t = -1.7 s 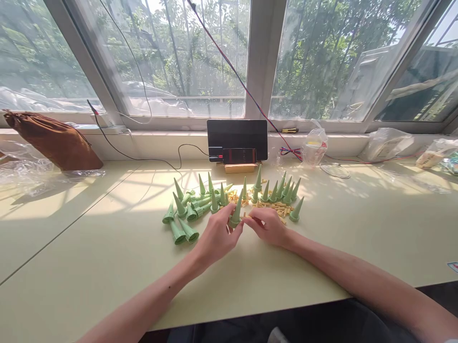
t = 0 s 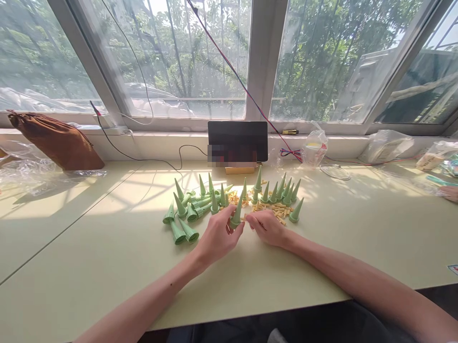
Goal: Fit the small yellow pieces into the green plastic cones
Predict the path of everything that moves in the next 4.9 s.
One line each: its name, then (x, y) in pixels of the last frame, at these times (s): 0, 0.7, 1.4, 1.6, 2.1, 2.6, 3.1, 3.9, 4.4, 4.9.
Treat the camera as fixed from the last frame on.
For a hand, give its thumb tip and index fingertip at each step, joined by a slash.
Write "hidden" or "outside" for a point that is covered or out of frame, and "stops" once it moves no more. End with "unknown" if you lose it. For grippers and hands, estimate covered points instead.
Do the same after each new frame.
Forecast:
right hand: (249, 216)/(258, 231) (246, 218)/(257, 229) (245, 220)/(259, 229) stops

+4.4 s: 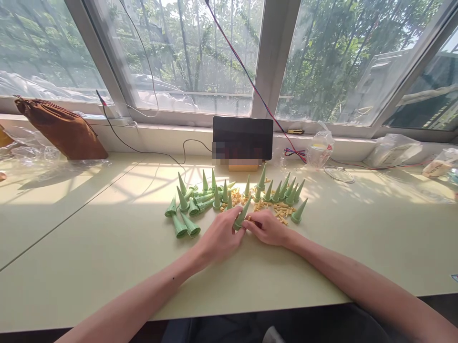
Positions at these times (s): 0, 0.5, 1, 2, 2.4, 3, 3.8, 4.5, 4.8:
right hand: (244, 223)/(258, 231) (245, 221)/(258, 227) (246, 218)/(254, 227) (247, 215)/(251, 225) (248, 214)/(257, 229) (244, 221)/(256, 229) (244, 223)/(257, 229) (247, 218)/(255, 229) (248, 215)/(257, 230)

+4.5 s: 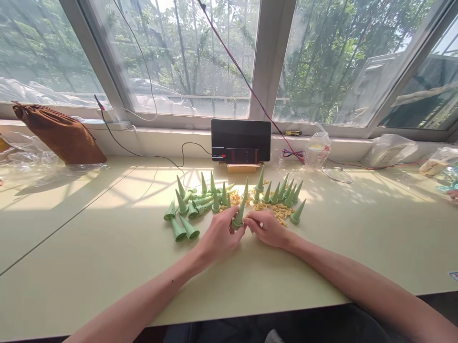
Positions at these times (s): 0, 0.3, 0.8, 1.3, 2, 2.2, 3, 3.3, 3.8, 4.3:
green plastic cone: (240, 215) (241, 215) (245, 223) (244, 223) (243, 223) (243, 223) (243, 223) (243, 223) (243, 223) (242, 218)
left hand: (244, 224)/(237, 226) (246, 225)/(238, 226) (245, 232)/(244, 233) (245, 232)/(244, 234) (244, 231)/(241, 233) (244, 231)/(240, 233) (243, 232)/(239, 233) (244, 231)/(238, 233) (245, 231)/(240, 233) (246, 226)/(244, 226)

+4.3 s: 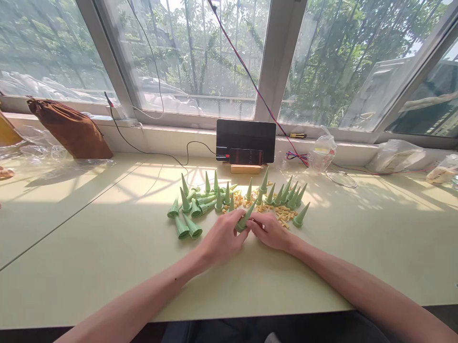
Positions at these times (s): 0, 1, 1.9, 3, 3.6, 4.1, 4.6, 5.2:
left hand: (249, 226)/(247, 227) (246, 222)/(239, 222) (245, 222)/(240, 220) (245, 221)/(241, 219) (246, 221)/(243, 217) (247, 221)/(244, 218) (246, 223)/(244, 219) (247, 223)/(243, 222)
right hand: (249, 222)/(253, 231) (249, 219)/(257, 228) stops

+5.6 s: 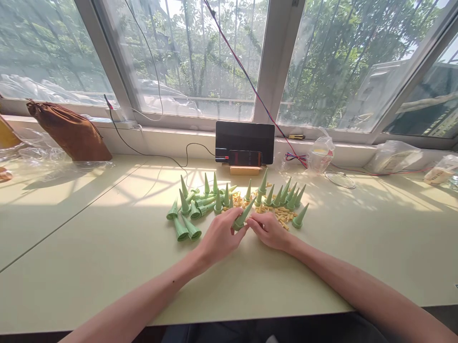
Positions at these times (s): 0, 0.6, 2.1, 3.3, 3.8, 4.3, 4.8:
left hand: (247, 225)/(245, 221) (247, 225)/(245, 223) (249, 223)/(246, 220) (248, 219)/(247, 213) stops
right hand: (249, 220)/(258, 232) (249, 221)/(256, 233) (253, 219)/(261, 232) (252, 218)/(256, 228) (253, 218)/(259, 230) (252, 216)/(259, 231) (262, 207)/(256, 210)

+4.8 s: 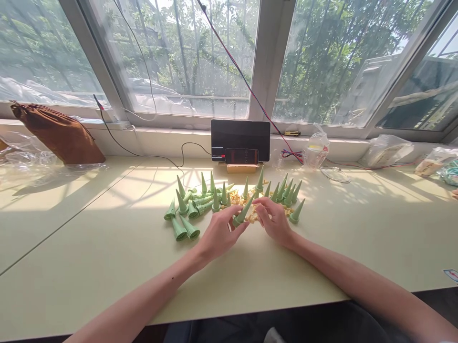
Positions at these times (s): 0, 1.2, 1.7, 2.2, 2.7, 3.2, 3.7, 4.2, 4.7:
green plastic cone: (243, 212) (253, 211) (256, 206) (254, 211) (279, 172) (279, 180) (281, 188) stops
left hand: (247, 222)/(246, 212) (244, 224)/(246, 219) (244, 225)/(245, 227) (242, 226)/(242, 235) (244, 226)/(244, 235) (243, 228)/(245, 237) stops
right hand: (258, 204)/(253, 207) (260, 206)/(259, 210) (263, 204)/(260, 206) (259, 206)/(260, 212) (283, 158)/(289, 170) (280, 165)/(289, 175) (276, 175)/(283, 184) (286, 174)/(294, 180) (292, 198)/(289, 187)

